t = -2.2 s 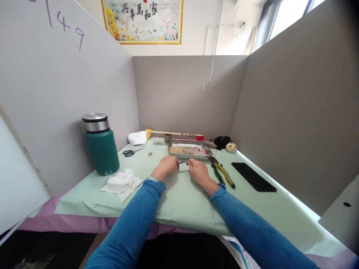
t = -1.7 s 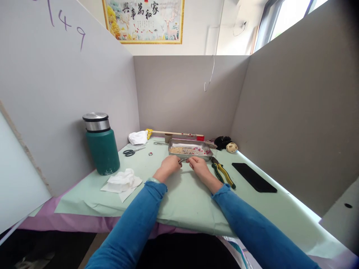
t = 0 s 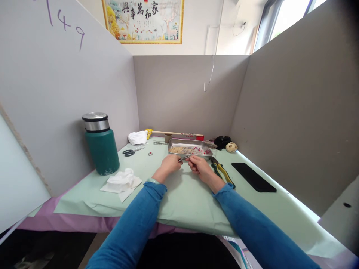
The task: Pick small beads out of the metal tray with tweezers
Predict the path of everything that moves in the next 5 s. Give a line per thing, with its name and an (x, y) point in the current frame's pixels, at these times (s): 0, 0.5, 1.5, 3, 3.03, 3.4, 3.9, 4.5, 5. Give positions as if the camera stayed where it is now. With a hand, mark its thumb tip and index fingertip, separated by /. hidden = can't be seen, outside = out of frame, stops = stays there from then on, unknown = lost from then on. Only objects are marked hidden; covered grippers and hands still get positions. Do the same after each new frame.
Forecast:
metal tweezers: (183, 158) (182, 159) (181, 160) (180, 160) (180, 160) (180, 160) (180, 153) (178, 151) (175, 150)
left hand: (182, 162)/(180, 163) (181, 165)/(181, 167) (180, 166)/(179, 168) (182, 165)/(182, 167) (182, 165)/(182, 167) (182, 164)/(180, 167) (186, 159)/(187, 160) (185, 156)/(184, 157) (183, 154)/(178, 156)

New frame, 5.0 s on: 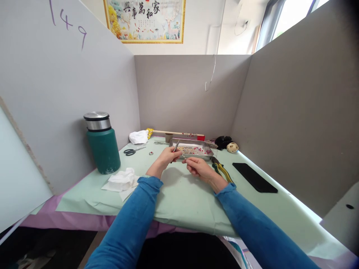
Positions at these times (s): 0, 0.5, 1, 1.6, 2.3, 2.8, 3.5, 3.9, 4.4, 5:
metal tweezers: (175, 149) (178, 151) (182, 158) (182, 159) (182, 159) stops
small jewelry piece: (184, 161) (183, 161) (189, 156) (188, 158) (188, 158) (189, 157) (188, 158) (188, 157) (189, 157) (191, 154)
left hand: (184, 154)/(178, 156) (186, 156)/(182, 158) (185, 165)/(184, 166) (182, 166)/(184, 166) (182, 166)/(183, 166) stops

